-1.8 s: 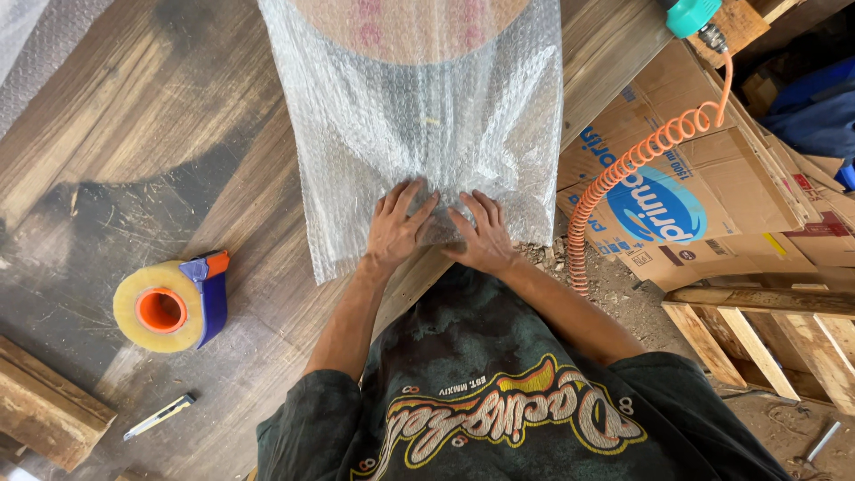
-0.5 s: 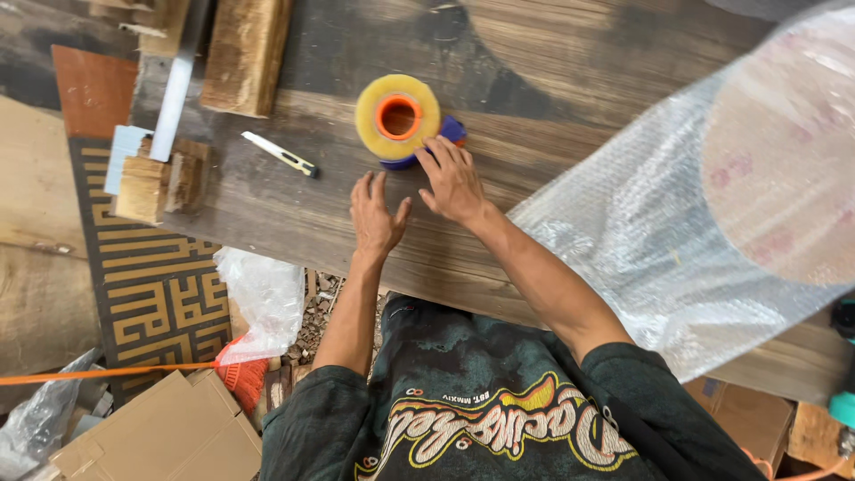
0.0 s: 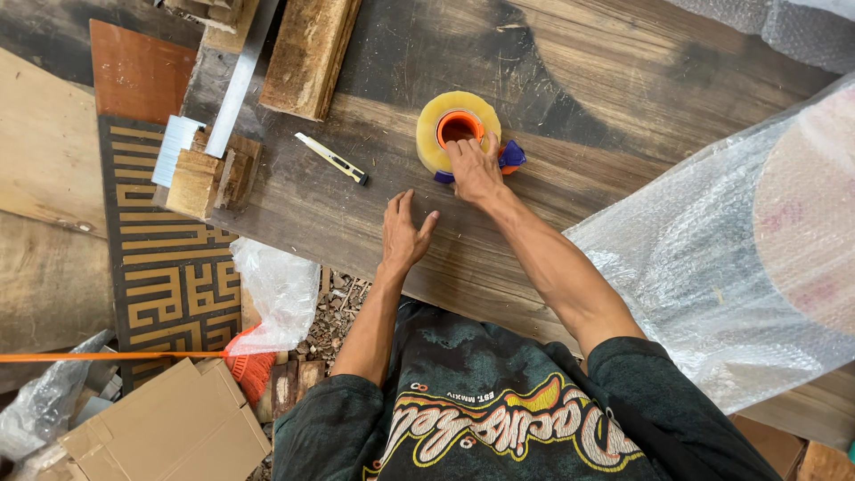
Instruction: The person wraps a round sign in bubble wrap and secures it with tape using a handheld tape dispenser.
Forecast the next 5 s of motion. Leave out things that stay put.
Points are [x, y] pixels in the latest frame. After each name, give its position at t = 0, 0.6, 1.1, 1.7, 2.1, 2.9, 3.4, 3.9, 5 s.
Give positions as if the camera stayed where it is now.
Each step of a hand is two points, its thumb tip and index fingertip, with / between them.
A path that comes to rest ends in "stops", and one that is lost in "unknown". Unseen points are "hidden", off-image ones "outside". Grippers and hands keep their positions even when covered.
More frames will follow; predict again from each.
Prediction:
orange and blue tape dispenser with clear tape roll: [464, 135] [632, 184] [752, 315] [796, 370] [846, 427] outside [839, 452] [802, 373] [823, 368]
round sign in bubble wrap: [768, 240] [768, 240] [768, 240] [768, 240] [768, 240] [725, 287] [719, 280] [726, 276] [718, 265]
left hand: [437, 216]/[414, 190] [555, 227]/[566, 206] [637, 316]/[642, 310] [580, 357]/[584, 347] [571, 324]/[598, 324] [614, 330]/[620, 328] [615, 318]/[606, 312] [635, 323]/[639, 310] [620, 310]/[665, 297]
right hand: [464, 182]/[451, 145] [642, 165]/[649, 164] [793, 310]/[783, 307] [776, 363]/[798, 355] [800, 429]/[826, 415] [810, 455]/[853, 452] [792, 453]/[826, 454] [751, 372]/[797, 377] [773, 368]/[806, 366]

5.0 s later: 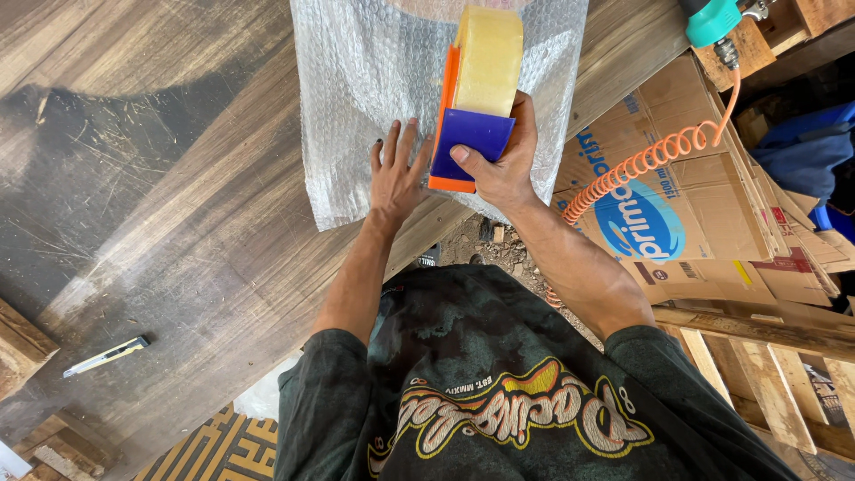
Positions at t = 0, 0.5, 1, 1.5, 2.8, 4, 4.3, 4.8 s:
orange and blue tape dispenser with clear tape roll: [478, 103] [494, 97] [496, 111] [502, 122] [468, 25] outside outside outside
round sign in bubble wrap: [421, 60] [435, 59] [457, 70] [464, 69] outside outside outside outside
left hand: [426, 172]/[427, 130] [440, 181]/[438, 139] [414, 163]/[425, 137] [438, 178]/[442, 132] [464, 167]/[458, 128] [500, 173]/[457, 115] [508, 149]/[455, 98] [471, 15]/outside
right hand: [458, 145]/[492, 100] [477, 150]/[514, 98] [476, 170]/[510, 118] [490, 181]/[522, 129] [450, 73]/[477, 27] outside outside outside

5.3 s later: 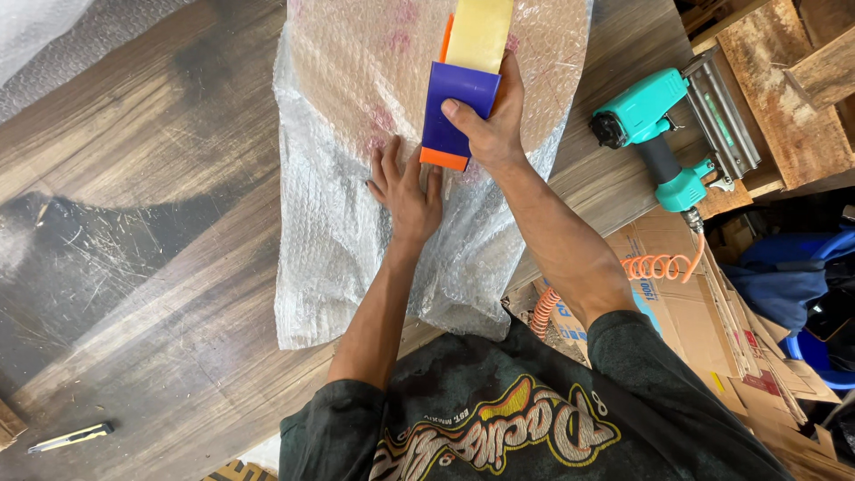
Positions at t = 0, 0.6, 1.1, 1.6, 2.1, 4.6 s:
orange and blue tape dispenser with clear tape roll: [466, 77] [462, 78] [430, 80] [508, 73] [461, 147] [87, 386]
round sign in bubble wrap: [417, 127] [412, 124] [415, 136] [422, 123] [411, 144] [423, 157]
left hand: [436, 167]/[424, 142] [437, 166]/[436, 163] [433, 173]/[431, 157] [438, 168]/[418, 137] [459, 235]/[444, 188] [398, 220]/[366, 195]
right hand: [446, 98]/[472, 50] [448, 80]/[468, 47] [395, 142]/[442, 91] [502, 65]/[540, 14] [454, 140]/[467, 115] outside

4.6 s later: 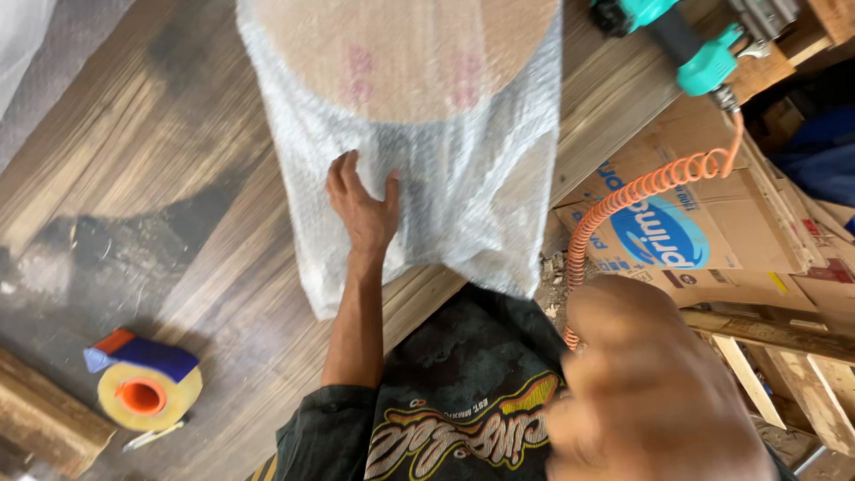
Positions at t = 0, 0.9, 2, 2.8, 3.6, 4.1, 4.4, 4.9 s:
round sign in bubble wrap: [407, 100] [409, 98] [349, 143] [338, 154] [347, 140] [353, 126] [350, 118] [356, 113]
left hand: [394, 173]/[356, 150] [429, 172]/[381, 145] [342, 285]/[308, 266] [339, 311]/[334, 299] [346, 297]/[347, 296] [300, 251]/[297, 222] [314, 257]/[311, 228] [327, 276]/[334, 273]
right hand: outside/[651, 406] [482, 153]/[489, 144] [386, 300]/[404, 273] [377, 301]/[380, 308] [382, 288]/[366, 274] [372, 296]/[367, 285] [372, 290]/[367, 279] [307, 265]/[309, 249]

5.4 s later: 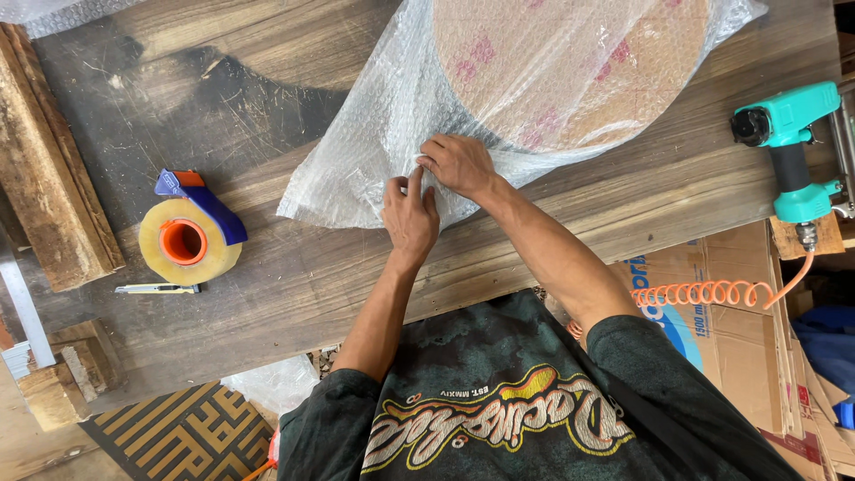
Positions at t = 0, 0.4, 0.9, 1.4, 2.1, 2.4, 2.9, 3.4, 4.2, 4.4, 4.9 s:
orange and blue tape dispenser with clear tape roll: [191, 231] [191, 231] [191, 231] [191, 231] [195, 234] [188, 239] [403, 221] [539, 223] [543, 185] [548, 159] [495, 86]
round sign in bubble wrap: [521, 83] [530, 83] [525, 64] [528, 48] [528, 53] [528, 53] [528, 53] [528, 53] [512, 63] [503, 49] [548, 44]
left hand: [430, 189]/[418, 172] [426, 186]/[419, 165] [419, 192]/[415, 171] [300, 222]/[256, 222] [246, 230]/[210, 233] [258, 244]/[221, 253] [292, 263]/[326, 215] [474, 262]/[489, 266] [452, 261]/[447, 254] [452, 241]/[448, 235] [426, 201]/[426, 197]
right hand: [415, 160]/[425, 155] [415, 157]/[427, 142] [403, 175]/[399, 160] [352, 203]/[354, 185] [233, 251]/[237, 220] [198, 234]/[206, 225] [418, 239]/[384, 173] [555, 257]/[518, 201] [560, 257]/[522, 220] [554, 227]/[526, 184] [491, 159]/[474, 109]

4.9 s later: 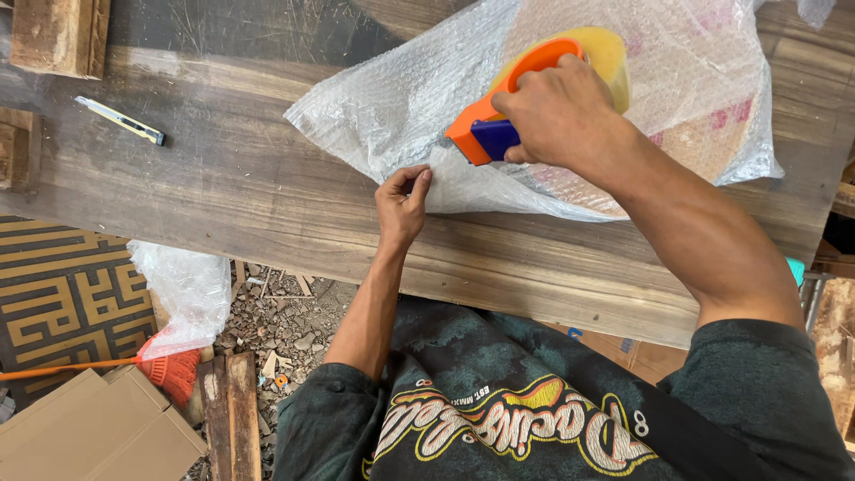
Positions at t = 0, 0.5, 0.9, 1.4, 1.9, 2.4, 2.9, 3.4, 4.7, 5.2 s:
orange and blue tape dispenser with clear tape roll: [545, 94] [522, 54] [517, 49] [498, 51] [490, 42] [465, 28] [432, 39] [432, 15] outside outside
round sign in bubble wrap: [601, 107] [602, 98] [608, 97] [594, 89] [590, 91] [588, 95] [581, 100] [589, 100] [585, 102] [585, 107]
left hand: [428, 172]/[430, 169] [425, 140]/[407, 142] [423, 139]/[412, 123] [428, 138]/[419, 121] [489, 171]/[442, 122] [488, 168]/[439, 121] [484, 170]/[431, 122] [481, 171]/[434, 123] [443, 82]/[448, 72] [449, 89]/[445, 88]
right hand: [507, 161]/[515, 109] [488, 121]/[498, 82] [476, 112]/[486, 71] [449, 69]/[458, 71] [439, 62]/[439, 56] [428, 85]/outside [386, 61]/[411, 24] [400, 43]/outside [427, 50]/outside [429, 14]/outside

